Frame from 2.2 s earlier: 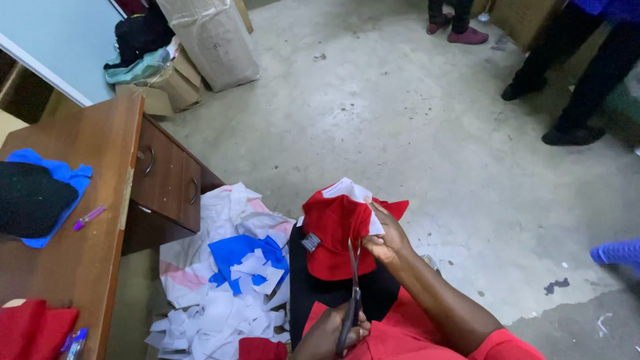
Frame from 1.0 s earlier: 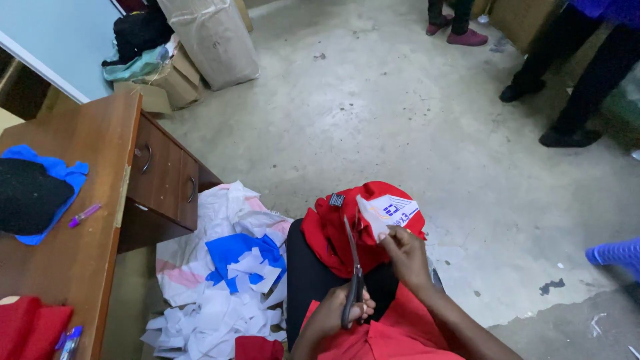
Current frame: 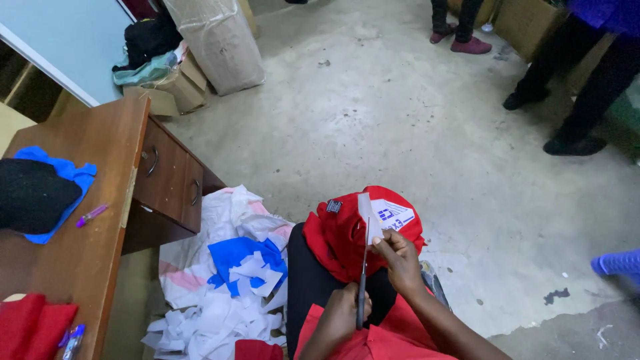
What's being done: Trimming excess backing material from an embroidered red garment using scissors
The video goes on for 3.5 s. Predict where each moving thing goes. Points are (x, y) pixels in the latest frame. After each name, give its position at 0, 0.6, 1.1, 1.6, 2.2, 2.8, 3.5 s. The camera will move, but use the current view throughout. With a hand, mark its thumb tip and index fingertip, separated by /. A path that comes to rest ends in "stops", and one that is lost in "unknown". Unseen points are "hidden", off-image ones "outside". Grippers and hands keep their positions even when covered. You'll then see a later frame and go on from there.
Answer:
black-handled scissors: (363, 277) (346, 274) (334, 303) (341, 304) (345, 300) (334, 278) (321, 262)
narrow white backing strip: hidden hidden hidden hidden (354, 283) (345, 302) (344, 275)
left hand: (366, 303)/(365, 301) (346, 301)/(335, 300) (310, 333)/(309, 329) (324, 337)/(322, 334) (336, 348)/(339, 348) (343, 309)/(347, 313) (345, 294)/(335, 281)
right hand: (376, 239)/(376, 247) (371, 249)/(370, 250) (373, 250)/(386, 257) (368, 273)/(372, 279) (352, 300)/(356, 303) (348, 313)/(343, 314) (343, 289)/(335, 289)

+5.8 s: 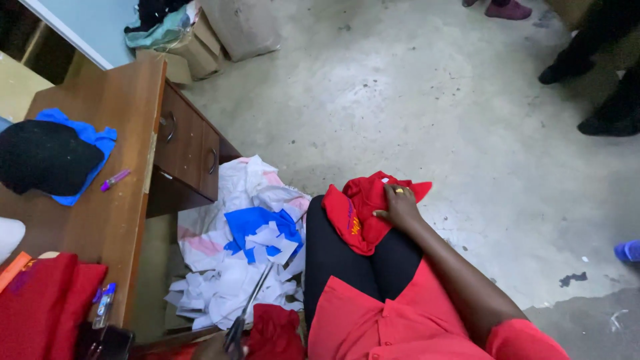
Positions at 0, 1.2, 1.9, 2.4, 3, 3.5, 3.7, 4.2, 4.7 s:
black-handled scissors: (244, 314) (253, 311) (238, 302) (260, 349) (383, 226) (379, 222) (392, 222) (429, 247) (354, 189)
red embroidered garment: (370, 210) (373, 234) (365, 236) (373, 237) (373, 218) (376, 213) (398, 206) (404, 224) (387, 236)
left hand: (235, 348)/(226, 352) (260, 332)/(250, 324) (259, 307)/(251, 308) (277, 340)/(269, 345) (382, 260)/(366, 233) (391, 261)/(384, 241) (416, 270)/(411, 255) (434, 293)/(421, 279) (356, 211)/(353, 205)
right hand: (374, 210)/(385, 183) (393, 268)/(406, 258) (376, 253)/(380, 258) (391, 255)/(400, 244) (364, 297)/(342, 289) (364, 275)/(356, 277) (366, 267)/(361, 269) (390, 262)/(391, 266) (424, 285)/(430, 292)

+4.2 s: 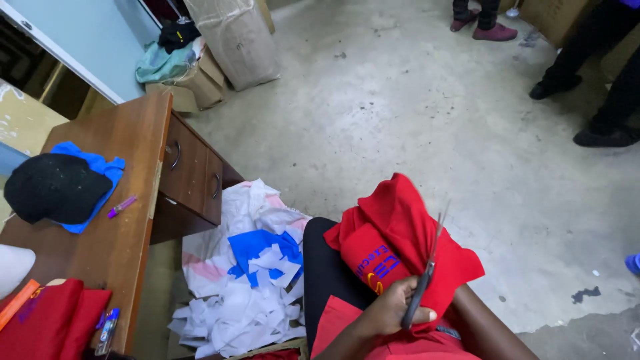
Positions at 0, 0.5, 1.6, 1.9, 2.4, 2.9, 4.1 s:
black-handled scissors: (429, 267) (353, 212) (351, 212) (348, 219) (366, 216) (378, 280) (386, 282)
red embroidered garment: (402, 245) (386, 257) (392, 235) (391, 248) (389, 238) (389, 245) (378, 245)
left hand: (436, 314)/(423, 300) (357, 233)/(354, 227) (376, 232)/(374, 228) (385, 244)/(378, 234) (391, 244)/(382, 239) (375, 309)/(373, 313) (380, 328)/(374, 332)
right hand: (391, 283)/(393, 287) (424, 306)/(431, 313) (439, 263)/(423, 251) (435, 246)/(430, 228) (378, 288)/(395, 248) (454, 249)/(447, 261) (412, 248)/(407, 251)

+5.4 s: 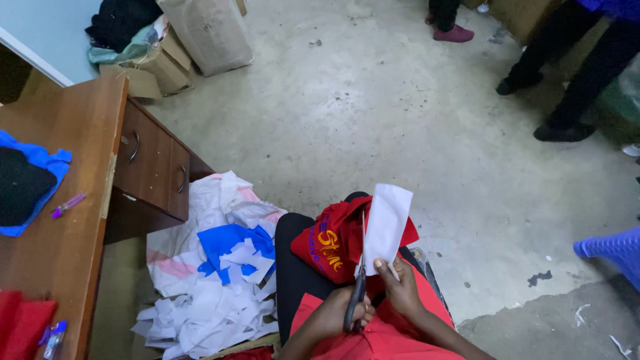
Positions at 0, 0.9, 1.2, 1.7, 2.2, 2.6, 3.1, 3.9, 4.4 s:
black-handled scissors: (361, 273) (343, 232) (341, 236) (303, 252) (209, 311) (229, 259) (357, 180) (339, 250) (326, 240)
red embroidered garment: (348, 238) (352, 234) (359, 234) (369, 235) (354, 240) (352, 241) (353, 240) (359, 229) (352, 231)
large white backing offcut: (386, 228) (376, 237) (371, 233) (332, 235) (227, 288) hidden hidden hidden hidden
left hand: (363, 312)/(369, 305) (362, 260)/(360, 263) (364, 260)/(358, 253) (335, 267)/(325, 265) (225, 306)/(227, 313) (247, 265)/(237, 271) (368, 211)/(361, 204) (376, 277)/(373, 264) (359, 263)/(356, 250)
right hand: (377, 260)/(372, 262) (378, 267)/(371, 264) (371, 265)/(367, 267) (343, 270)/(342, 258) (365, 266)/(363, 263) (359, 255)/(379, 219) (376, 262)/(398, 227) (394, 203)/(404, 222) (399, 228)/(397, 228)

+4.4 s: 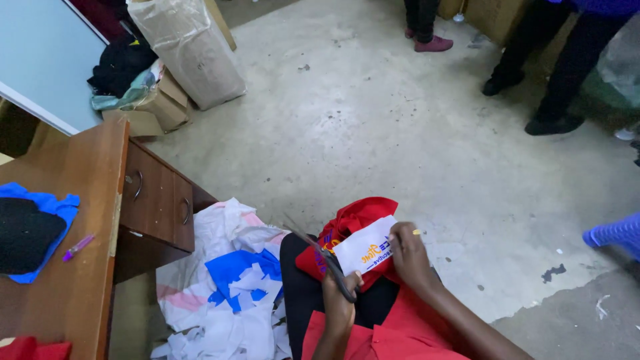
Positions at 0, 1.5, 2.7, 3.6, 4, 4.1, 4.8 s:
black-handled scissors: (326, 255) (363, 280) (336, 306) (352, 300) (353, 298) (356, 297) (359, 290)
left hand: (360, 274)/(356, 262) (362, 309)/(359, 300) (314, 331)/(312, 324) (336, 330)/(332, 331) (337, 325)/(336, 324) (340, 323)/(337, 323) (349, 322)/(348, 314)
right hand: (395, 235)/(394, 235) (384, 252)/(375, 250) (385, 254)/(404, 266) (386, 264)/(382, 269) (383, 276)/(379, 277) (382, 276)/(382, 282) (369, 292)/(381, 301)

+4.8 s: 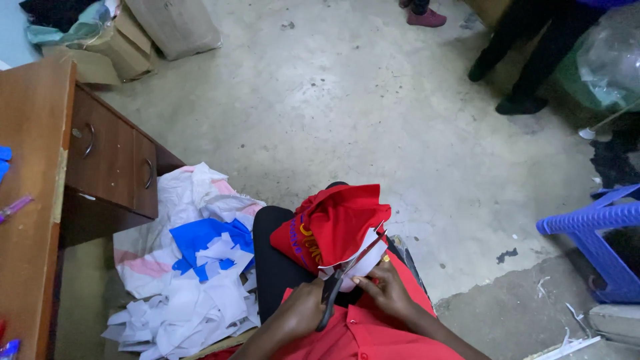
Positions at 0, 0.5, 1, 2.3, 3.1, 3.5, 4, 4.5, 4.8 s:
black-handled scissors: (341, 272) (334, 269) (320, 283) (325, 281) (335, 279) (338, 279) (331, 272) (267, 259) (180, 259)
folded white backing offcut: (362, 268) (379, 286) (395, 281) (380, 291) (377, 294) (369, 295) (364, 297) (296, 284) hidden
left hand: (330, 304)/(328, 295) (312, 296)/(310, 285) (293, 305)/(296, 294) (301, 305)/(300, 302) (312, 306)/(314, 300) (314, 306)/(316, 304) (336, 305)/(326, 292) (289, 271)/(280, 263) (192, 279)/(184, 279)
right hand: (354, 276)/(365, 285) (380, 258)/(375, 246) (391, 248)/(389, 248) (371, 263)/(370, 261) (368, 269)/(361, 267) (359, 271)/(355, 272) (359, 277)/(358, 276) (343, 255)/(332, 246) (376, 218)/(386, 203)

